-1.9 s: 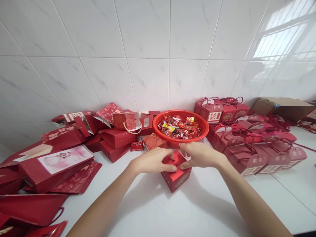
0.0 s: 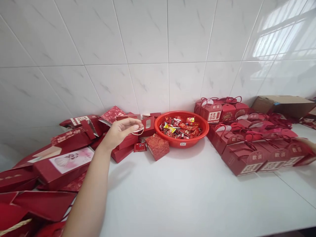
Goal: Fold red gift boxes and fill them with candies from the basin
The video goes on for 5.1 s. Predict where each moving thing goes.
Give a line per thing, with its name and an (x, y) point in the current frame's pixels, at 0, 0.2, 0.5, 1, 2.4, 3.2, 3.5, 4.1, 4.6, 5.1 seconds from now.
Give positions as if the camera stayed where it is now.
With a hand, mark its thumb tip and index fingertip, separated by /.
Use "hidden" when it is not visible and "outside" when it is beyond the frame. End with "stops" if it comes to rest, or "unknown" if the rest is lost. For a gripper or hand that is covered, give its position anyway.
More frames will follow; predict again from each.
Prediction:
red gift box with rope handles: (11, 221) (11, 221) (11, 221) (11, 221) (11, 221) outside (60, 196) (188, 174) (186, 177) (183, 175)
left hand: (142, 126)/(141, 125) (127, 123)/(126, 120) (115, 124)/(114, 121) (135, 124)/(135, 120) unknown
right hand: (291, 127)/outside (281, 115)/(298, 112) (221, 135)/(222, 125) (178, 182)/(172, 177) (180, 186)/(174, 186) (181, 186)/(176, 185) (179, 182)/(174, 177) (199, 148)/(195, 143) (193, 165)/(189, 161) (198, 159)/(196, 158)

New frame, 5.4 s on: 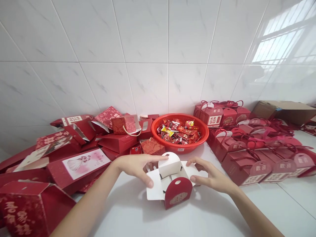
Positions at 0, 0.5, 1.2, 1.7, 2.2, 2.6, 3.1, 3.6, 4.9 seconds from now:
red gift box with rope handles: (175, 185) (181, 176) (182, 173) stops
handful of red wrapped candies: hidden hidden hidden (185, 121) (192, 117) (197, 117) (183, 127) (197, 122) (190, 119)
left hand: (155, 188)/(169, 158) (168, 183)/(174, 151) (172, 140)/(174, 138) (182, 140)/(186, 133) (184, 141)/(188, 136) (182, 123)/(179, 131) (175, 117)/(172, 129) (186, 134)/(184, 134) (181, 123)/(184, 123)
right hand: (190, 176)/(188, 168) (196, 181)/(188, 158) (185, 133)/(185, 129) (188, 122)/(190, 122) (192, 122)/(200, 122) (194, 122)/(197, 117) (185, 125)/(185, 123) (197, 120)/(201, 119) (192, 118)/(193, 119)

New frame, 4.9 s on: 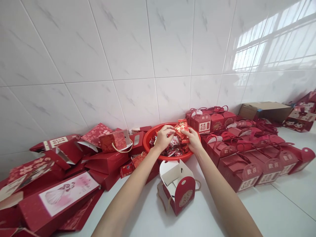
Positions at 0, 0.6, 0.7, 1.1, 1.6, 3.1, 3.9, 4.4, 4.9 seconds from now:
handful of red wrapped candies: (181, 129) (184, 129) (185, 129) (182, 129) (174, 137) (174, 188) (174, 193) (176, 184) (176, 184)
left hand: (173, 133)/(176, 133) (173, 152)/(178, 151) (175, 147)/(175, 148) (172, 134)/(171, 138) (169, 160)/(169, 155) (160, 197)/(169, 176) unknown
right hand: (182, 128)/(183, 128) (183, 129)/(187, 128) (183, 129)/(187, 128) (182, 130)/(184, 128) (177, 140)/(175, 131) (180, 179)/(171, 186) (179, 181)/(181, 184) (189, 178)/(181, 169) (189, 171)/(185, 170)

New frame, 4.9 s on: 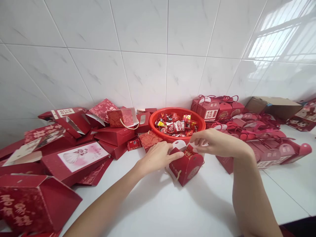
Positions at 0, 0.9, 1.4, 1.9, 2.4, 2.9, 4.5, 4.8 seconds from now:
red gift box with rope handles: (185, 165) (181, 164) (181, 167) (183, 169) (185, 169) (180, 174) hidden hidden
left hand: (184, 153)/(168, 158) (179, 151)/(169, 155) (180, 154)/(177, 151) (182, 165)/(181, 161) (186, 163)/(187, 157) (204, 181)/(202, 142) (130, 125)/(131, 122) unknown
right hand: (195, 149)/(190, 149) (194, 167)/(198, 169) (189, 162)/(192, 158) unknown

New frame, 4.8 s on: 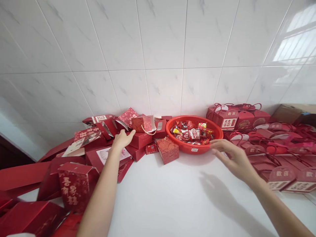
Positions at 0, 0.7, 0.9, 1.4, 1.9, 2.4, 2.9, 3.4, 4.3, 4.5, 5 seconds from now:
tall red gift box with window: (141, 135) (138, 126) (162, 147) (192, 164) (188, 171) (187, 168) (192, 176) stops
right hand: (213, 150)/(211, 150) (195, 162)/(193, 163) (199, 158)/(194, 157) (214, 159)/(201, 154) (194, 165)/(198, 150) (201, 154)/(201, 146) (202, 132)/(205, 130) (214, 118)/(214, 119) (208, 120)/(210, 120) stops

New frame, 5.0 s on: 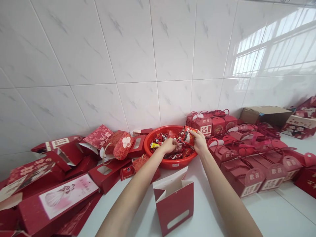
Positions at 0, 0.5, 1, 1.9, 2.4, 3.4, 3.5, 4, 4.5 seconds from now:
tall red gift box with window: (174, 203) (174, 203) (174, 203) (173, 197) (177, 203) (178, 196) (179, 197) (178, 198) (178, 192)
handful of assorted candy packets: (190, 136) (189, 137) (178, 138) (176, 156) (175, 166) (170, 162) (171, 166) (172, 180) (176, 213)
left hand: (179, 148)/(179, 149) (178, 139)/(179, 137) (167, 141)/(164, 134) (172, 187)/(172, 163) (163, 173)/(164, 166) (167, 176)/(172, 168) (168, 177)/(174, 167) (168, 188)/(175, 169) (166, 182)/(170, 158)
right hand: (188, 131)/(191, 131) (188, 131)/(190, 130) (179, 130)/(179, 128) (171, 152)/(171, 150) (170, 165)/(168, 164) (164, 159)/(163, 159) (165, 164)/(163, 164) (167, 182)/(164, 179) (177, 158)/(173, 152)

